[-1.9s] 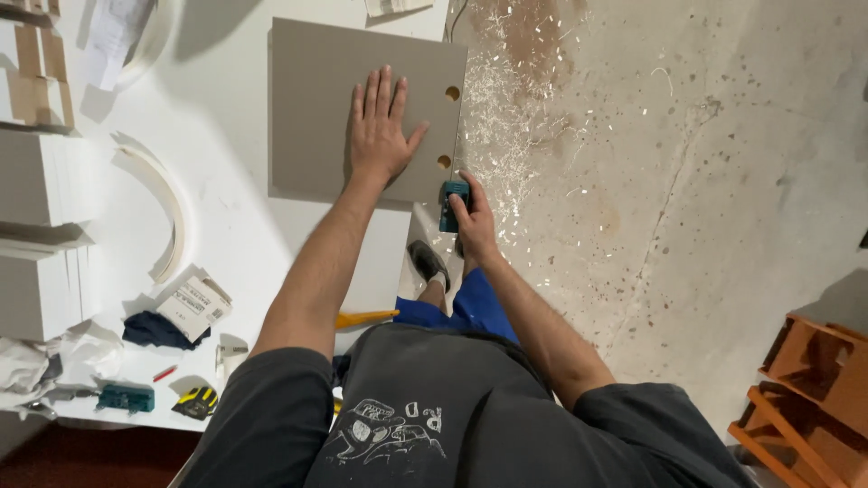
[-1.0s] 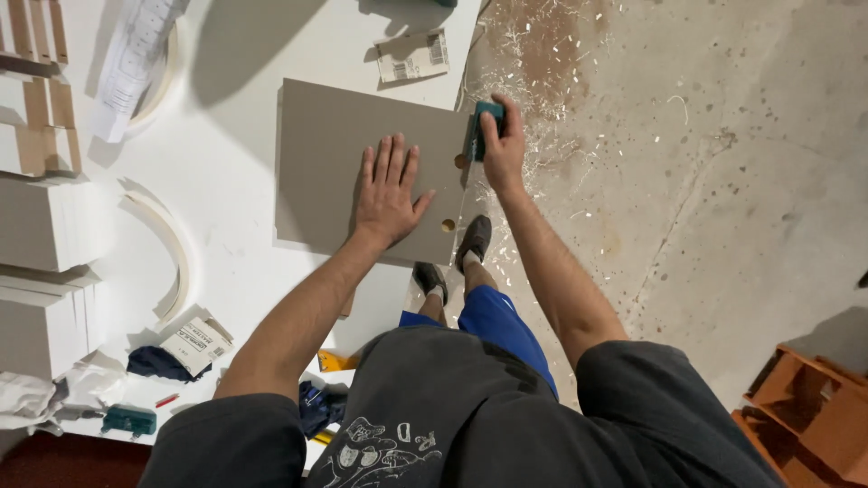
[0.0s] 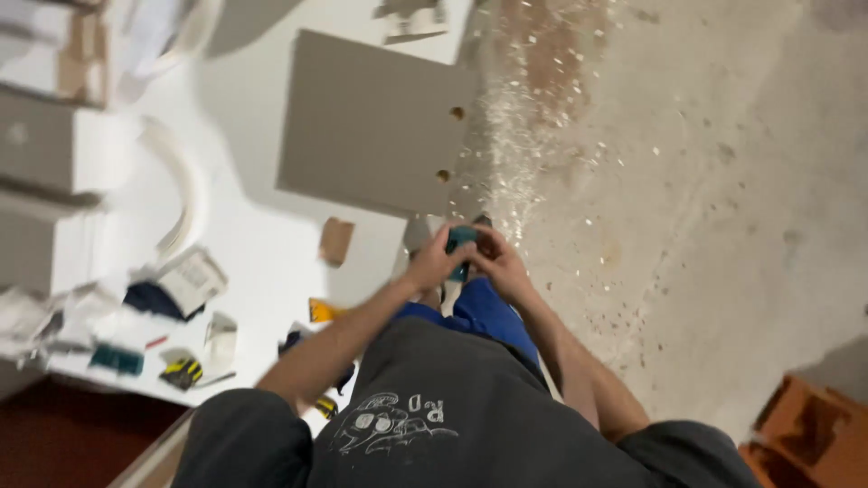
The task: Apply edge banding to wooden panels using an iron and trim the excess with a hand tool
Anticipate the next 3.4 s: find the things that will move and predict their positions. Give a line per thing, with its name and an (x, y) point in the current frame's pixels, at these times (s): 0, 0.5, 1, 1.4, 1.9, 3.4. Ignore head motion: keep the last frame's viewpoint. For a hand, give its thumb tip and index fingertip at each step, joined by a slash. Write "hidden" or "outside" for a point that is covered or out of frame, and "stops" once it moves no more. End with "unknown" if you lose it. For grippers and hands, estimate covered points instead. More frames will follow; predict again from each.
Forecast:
teal edge trimmer: (461, 251) (257, 248) (259, 262) stops
small brown sanding block: (335, 240) (326, 249) (406, 11) (432, 39) (429, 240) (452, 207)
sandpaper piece with printed backing: (414, 22) (414, 22) (427, 13) (440, 4) (415, 225) (450, 205)
left hand: (469, 243)/(460, 222) (269, 254)/(239, 230) (314, 289)/(273, 275) (351, 275)/(324, 256) (386, 233)/(398, 224) (441, 113)/(423, 68)
right hand: (466, 251)/(473, 223) (355, 245)/(324, 236) (419, 35)/outside (444, 31)/(432, 22) (442, 264)/(427, 223) (444, 223)/(454, 205)

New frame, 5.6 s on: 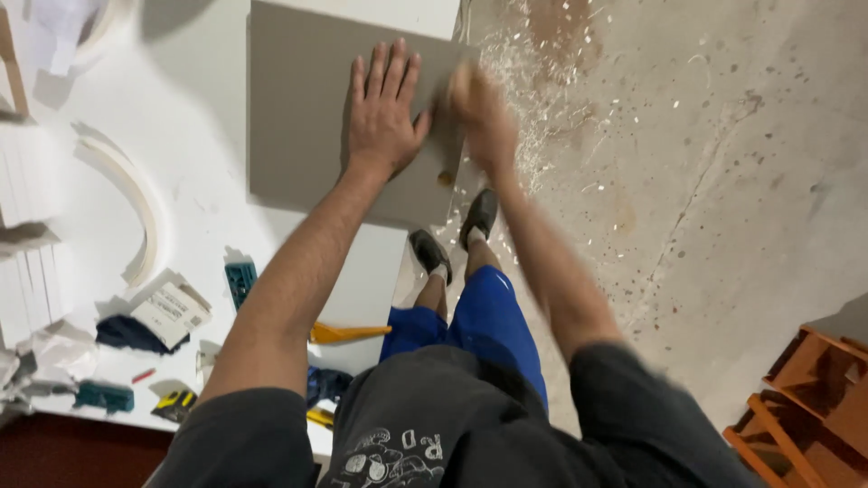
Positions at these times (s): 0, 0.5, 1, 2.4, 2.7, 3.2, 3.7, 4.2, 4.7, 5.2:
small brown sanding block: (460, 89) (349, 292) (362, 263) (362, 263) (362, 263) (362, 263) (362, 263) (362, 263) (362, 263) (338, 269)
sandpaper piece with printed backing: (458, 88) (348, 292) (376, 266) (376, 266) (376, 266) (376, 266) (376, 266) (376, 266) (376, 266) (333, 273)
orange scraper: (343, 332) (343, 332) (340, 342) (444, 202) (452, 175) (461, 133) (524, 79) (534, 199) (421, 269) (334, 322)
left hand: (434, 103)/(417, 51) (428, 110)/(410, 63) (425, 112)/(411, 77) (422, 112)/(411, 70) (422, 114)/(410, 69) (422, 116)/(411, 72) (423, 113)/(413, 71) (528, 181)/(526, 163) (569, 237)/(552, 234) (412, 281)/(399, 273)
right hand: (469, 103)/(471, 74) (346, 293)/(340, 283) (344, 346)/(340, 336) (442, 208)/(440, 214) (449, 178)/(446, 184) (462, 132)/(456, 135) (526, 77)/(516, 77) (537, 220)/(537, 196) (415, 302)/(416, 294) (355, 289)/(349, 267)

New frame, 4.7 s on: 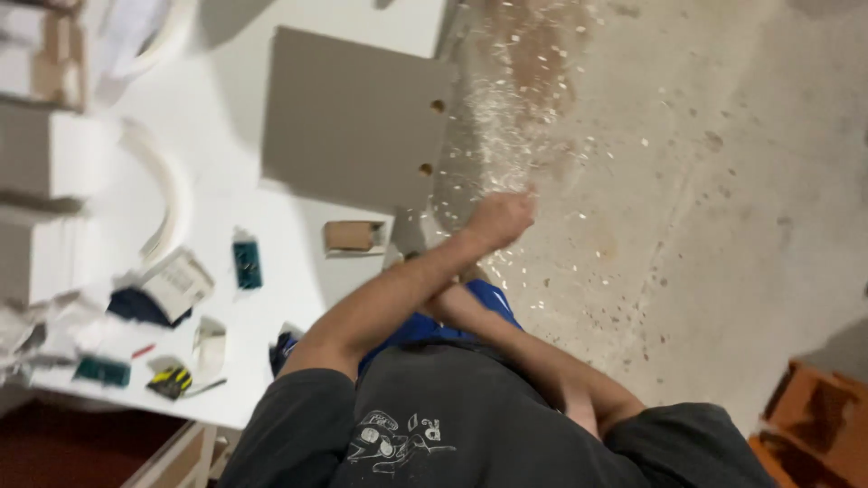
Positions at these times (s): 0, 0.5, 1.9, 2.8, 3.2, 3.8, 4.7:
small brown sanding block: (349, 236) (331, 238) (417, 187) (409, 177) (414, 136) (407, 175) (412, 199)
sandpaper piece with printed backing: (364, 239) (326, 238) (414, 186) (407, 175) (413, 134) (405, 173) (410, 198)
orange scraper: (406, 249) (325, 304) stops
left hand: (534, 216)/(520, 217) (393, 242)/(383, 236) (392, 93)/(385, 67) (391, 97)/(385, 69) (387, 97)/(384, 72) stops
right hand: (398, 279)/(400, 273) (345, 266)/(341, 244) (425, 196)/(423, 178) (407, 182)/(404, 166) (406, 131)/(412, 144) (402, 171)/(404, 174) (411, 197)/(411, 186)

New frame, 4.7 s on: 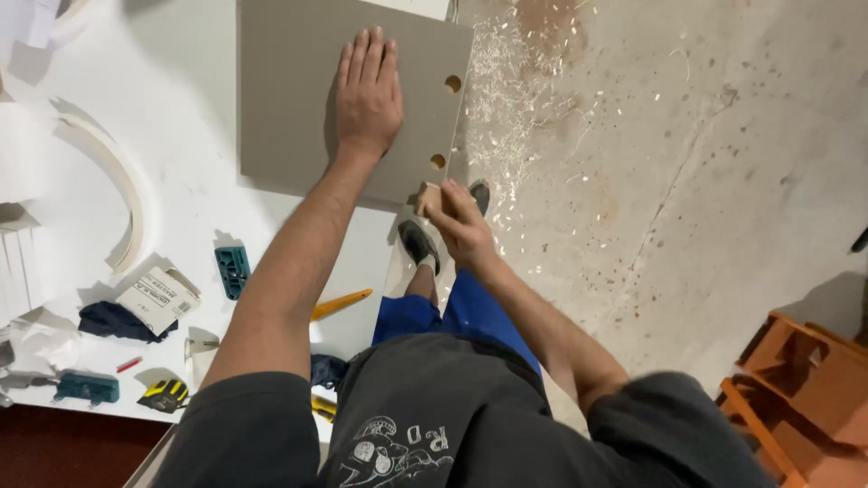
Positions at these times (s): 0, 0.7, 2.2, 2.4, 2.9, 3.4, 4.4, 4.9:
grey wooden panel with two holes: (353, 104) (353, 104) (353, 104) (353, 104) (354, 107) (348, 167) (352, 108) (350, 117)
small brown sanding block: (430, 199) (459, 19) (364, 261) stops
sandpaper piece with printed backing: (429, 198) (456, 17) (378, 260) stops
left hand: (396, 75)/(394, 44) (394, 76)/(393, 45) (392, 82)/(394, 53) (393, 81)/(395, 52) (271, 80)/(228, 76) (84, 168)/(135, 86) (246, 121)/(240, 114) (194, 292)/(189, 293)
right hand: (433, 203)/(432, 189) (458, 46)/(450, 39) (442, 206)/(425, 206) (461, 265)/(442, 253) (445, 134)/(440, 141) (604, 177)/(577, 109) (447, 106)/(441, 107) (388, 274)/(391, 281)

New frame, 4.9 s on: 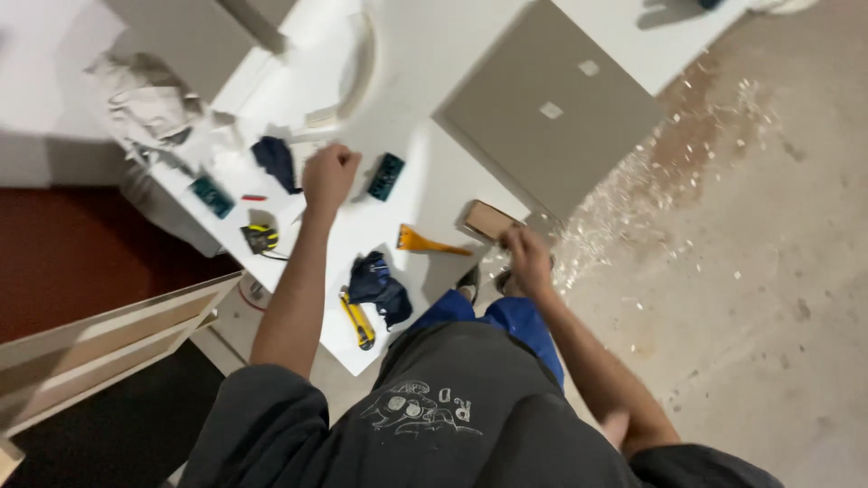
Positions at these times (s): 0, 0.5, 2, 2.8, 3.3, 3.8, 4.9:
teal edge trimmer: (385, 176) (453, 188) (578, 213) (723, 135) (644, 248) (615, 292) (415, 212)
sandpaper piece with printed backing: (496, 226) (496, 226) (496, 226) (496, 226) (496, 226) (496, 226) (488, 205)
left hand: (365, 156)/(357, 156) (452, 205)/(456, 201) (606, 127)/(614, 93) (596, 132)/(607, 101) (605, 157)/(625, 139) (631, 270)/(628, 266) (482, 160)/(479, 158)
right hand: (512, 229)/(507, 238) (488, 218)/(495, 201) (586, 202)/(594, 199) (737, 120)/(741, 126) (648, 244)/(668, 231) (601, 288)/(624, 283) (485, 219)/(492, 207)

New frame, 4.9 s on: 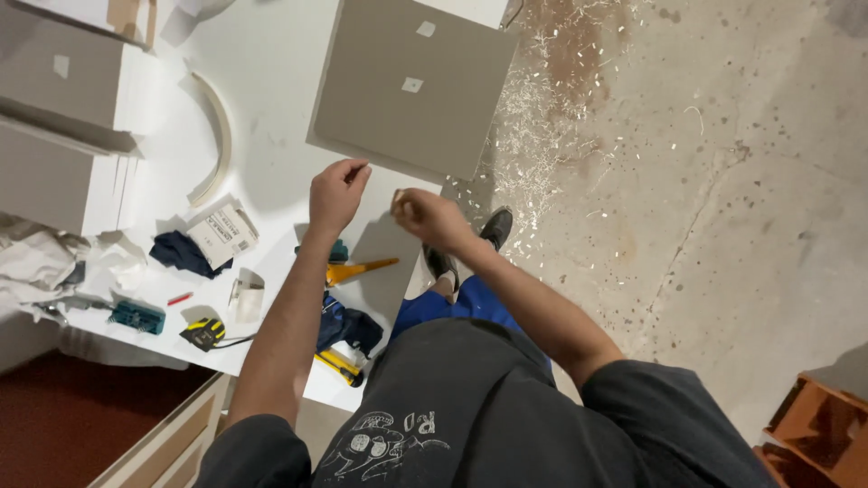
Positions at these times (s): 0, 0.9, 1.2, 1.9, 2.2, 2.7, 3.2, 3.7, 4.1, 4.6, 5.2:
small brown sanding block: (404, 207) (494, 201) (496, 190) (499, 198) (501, 188) (485, 174) (497, 124) (494, 138) (489, 149) (487, 145) (519, 58)
sandpaper piece with printed backing: (400, 203) (490, 194) (493, 184) (496, 193) (497, 186) (481, 174) (495, 124) (492, 139) (487, 150) (485, 146) (518, 59)
left hand: (367, 167)/(366, 164) (497, 205)/(486, 200) (501, 200)/(487, 192) (503, 194)/(489, 197) (505, 181)/(488, 179) (485, 77)/(472, 39) (474, 80)/(460, 40) (473, 81)/(460, 40) (474, 81)/(463, 39) stops
right hand: (403, 218)/(402, 203) (485, 217)/(494, 198) (485, 210)/(499, 189) (489, 217)/(502, 191) (492, 203)/(501, 183) (481, 190)/(485, 175) (491, 147)/(495, 132) (491, 148)/(489, 137) (493, 161)/(490, 141) (497, 146)/(490, 142) (512, 77)/(513, 61)

